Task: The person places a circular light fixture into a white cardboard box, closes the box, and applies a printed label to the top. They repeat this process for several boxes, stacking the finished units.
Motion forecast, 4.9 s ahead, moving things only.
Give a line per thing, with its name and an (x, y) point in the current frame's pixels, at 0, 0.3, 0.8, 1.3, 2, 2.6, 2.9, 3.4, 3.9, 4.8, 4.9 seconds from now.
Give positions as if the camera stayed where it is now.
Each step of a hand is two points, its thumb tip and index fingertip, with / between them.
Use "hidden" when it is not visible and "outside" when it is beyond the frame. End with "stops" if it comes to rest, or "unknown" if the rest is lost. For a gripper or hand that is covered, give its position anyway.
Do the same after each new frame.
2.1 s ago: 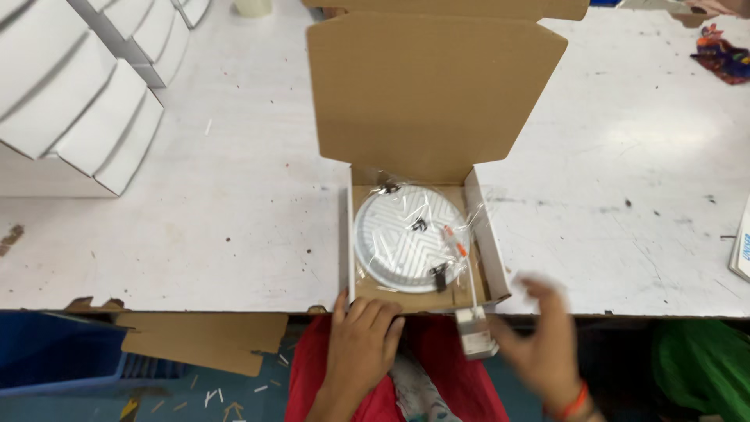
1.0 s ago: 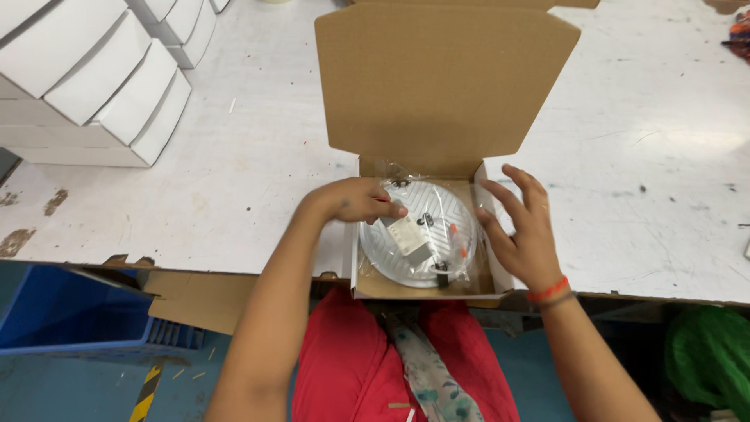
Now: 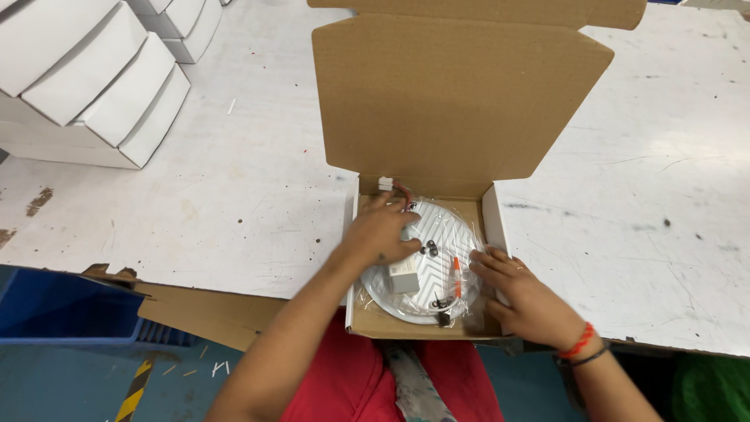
white cardboard box with hinged lid: (431, 211) (440, 208) (438, 212) (426, 280) (428, 257) (451, 146) (447, 136) (448, 141) (451, 139) (455, 210) (450, 220)
left hand: (419, 246)/(421, 212) (339, 115)/(310, 85) (330, 150)/(382, 131) (424, 299)/(409, 248) (332, 319)/(328, 284) (344, 110)/(344, 117) (357, 80)/(346, 100) (392, 100)/(386, 79) (434, 132)/(446, 53) (428, 237)/(460, 211) (438, 328)/(433, 258)
right hand: (492, 302)/(470, 265) (592, 147)/(601, 117) (595, 158)/(534, 132) (435, 290)/(441, 239) (483, 354)/(494, 323) (570, 100)/(566, 159) (550, 102)/(566, 145) (515, 140)/(542, 110) (508, 246)/(526, 245) (556, 295)/(536, 271) (559, 306)/(567, 282)

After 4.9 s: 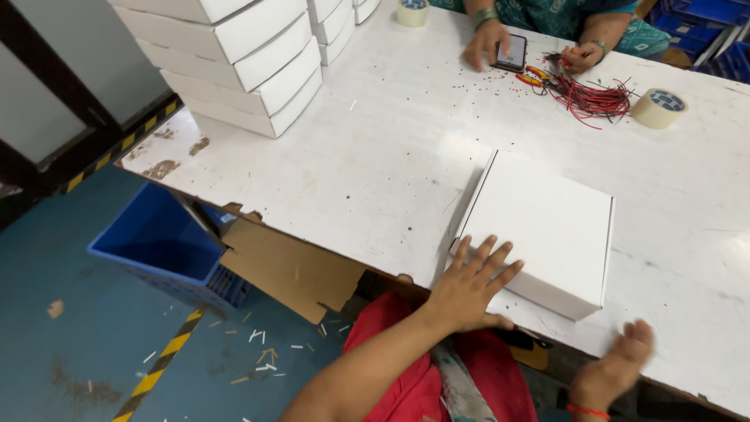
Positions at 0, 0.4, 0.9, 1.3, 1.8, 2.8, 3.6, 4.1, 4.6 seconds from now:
left hand: (510, 326)/(519, 261) outside (408, 396)/(396, 383) (405, 351)/(388, 342) (410, 376)/(387, 367) (380, 337)/(367, 336) unknown
right hand: (635, 335)/(644, 318) (543, 309)/(591, 296) (538, 306)/(595, 295) (553, 316)/(580, 295) outside (489, 350)/(487, 341) outside (744, 393)/(740, 384) (744, 393)/(746, 387)

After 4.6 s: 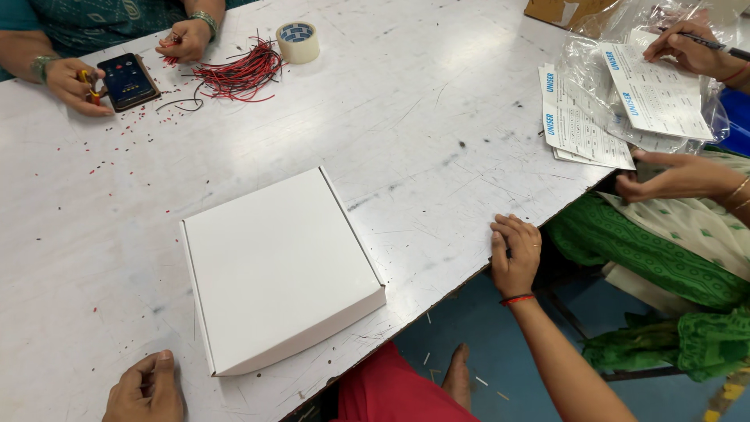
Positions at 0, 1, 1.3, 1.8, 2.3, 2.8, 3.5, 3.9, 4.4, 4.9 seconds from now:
UNISER label sheet with glossy backing: (579, 117) (473, 143) (402, 172) (396, 181) (396, 181) (396, 181) (402, 172) (427, 163) outside outside
printed UNISER label sheet: (577, 152) (473, 192) (397, 234) (400, 235) stops
roll of clear tape: (298, 42) (298, 42) (298, 42) (287, 44) (339, 73) (365, 177) stops
left hand: (166, 355)/(160, 366) (166, 359)/(156, 365) (157, 265)/(154, 276) (177, 242)/(169, 262) (184, 242)/(176, 262) (194, 294)/(194, 306) (191, 340)/(203, 343) (172, 366)/(196, 358) outside outside
right hand: (496, 233)/(494, 227) (490, 221)/(480, 198) (421, 266)/(412, 223) (295, 55)/(297, 28) (353, 99)/(366, 85) (393, 218)/(398, 191) (361, 219)/(374, 215) (463, 181)/(470, 180) outside outside

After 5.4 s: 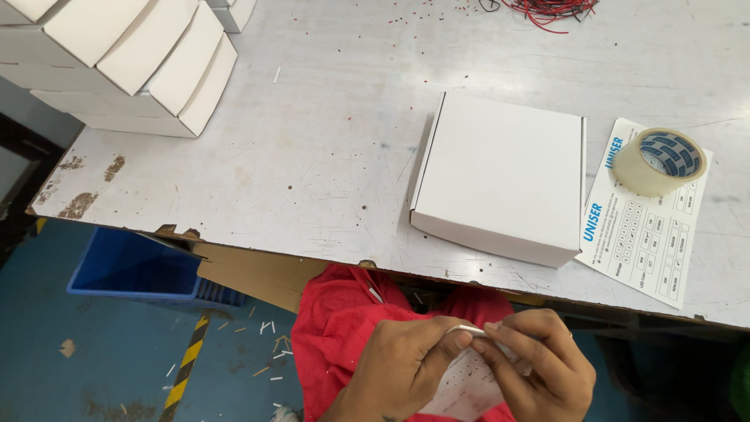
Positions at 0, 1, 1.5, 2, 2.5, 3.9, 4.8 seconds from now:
white cardboard box with hinged lid: (502, 176) (502, 176) (502, 176) (502, 176) (502, 176) (507, 195) (515, 119)
UNISER label sheet with glossy backing: (466, 375) (378, 242) (340, 174) (340, 175) (340, 173) (343, 172) (347, 171)
UNISER sticker label: hidden (451, 337) (535, 159) (522, 169) (517, 174) (512, 178) (526, 93)
left hand: (466, 336)/(470, 329) (333, 187)/(350, 202) (285, 162)/(298, 176) (286, 162)/(300, 181) (286, 160)/(299, 178) (290, 159)/(298, 171) (294, 162)/(301, 174)
right hand: (474, 341)/(492, 324) (563, 349)/(562, 342) (599, 139)/(606, 134) (570, 147)/(578, 144) (552, 157)/(566, 150) (532, 127)/(565, 97) (458, 137)/(493, 97)

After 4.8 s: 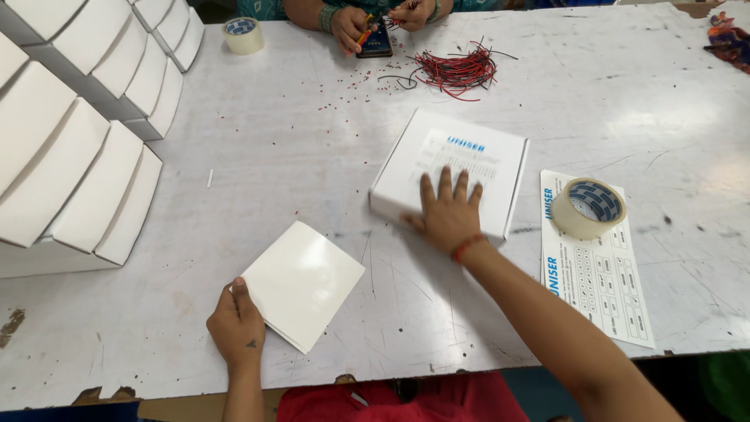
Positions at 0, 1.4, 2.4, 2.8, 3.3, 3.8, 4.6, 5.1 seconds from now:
white cardboard box with hinged lid: (451, 178) (494, 153) stops
UNISER label sheet with glossy backing: (301, 285) (406, 247) (406, 247) (406, 247) (406, 247) (406, 247) (442, 222) (511, 341)
UNISER sticker label: (457, 166) hidden hidden (486, 135) stops
tall stack of white boxes: (64, 170) outside outside (16, 176) outside stops
pair of white cardboard boxes: hidden hidden hidden outside outside (304, 115) (340, 320) (355, 317)
left hand: (240, 278)/(251, 286) outside outside/(38, 263) outside/(48, 275) unknown
right hand: (406, 217)/(429, 175) (281, 177)/(283, 167) (226, 205)/(234, 215) (277, 203)/(274, 226) outside (412, 70)/(385, 60) (444, 266)/(450, 222) (516, 396)/(494, 362)

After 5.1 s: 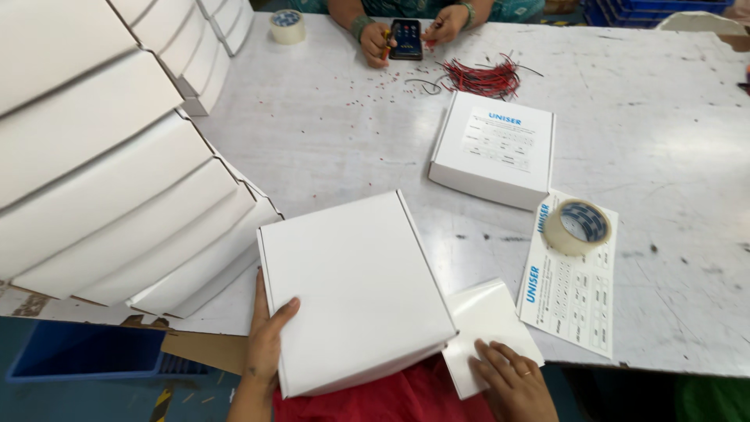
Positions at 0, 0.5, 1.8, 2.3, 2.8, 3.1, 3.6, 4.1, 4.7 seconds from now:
UNISER label sheet with glossy backing: (490, 335) (621, 355) outside outside outside outside outside outside outside
pair of white cardboard boxes: (354, 291) (420, 256) stops
left hand: (299, 300)/(274, 266) (394, 265)/(379, 235) (419, 375)/(435, 366) (418, 384)/(435, 369) (417, 389)/(436, 374) (417, 391)/(435, 376) (415, 380)/(427, 361) (417, 375)/(426, 373) (416, 368)/(426, 378)
right hand: (490, 387)/(475, 353) (674, 336)/(671, 333) (441, 374)/(430, 361) (440, 376)/(435, 359) (446, 384)/(455, 370) (448, 380)/(463, 359) (441, 379)/(444, 368) (434, 383)/(435, 373) (433, 384)/(434, 374)

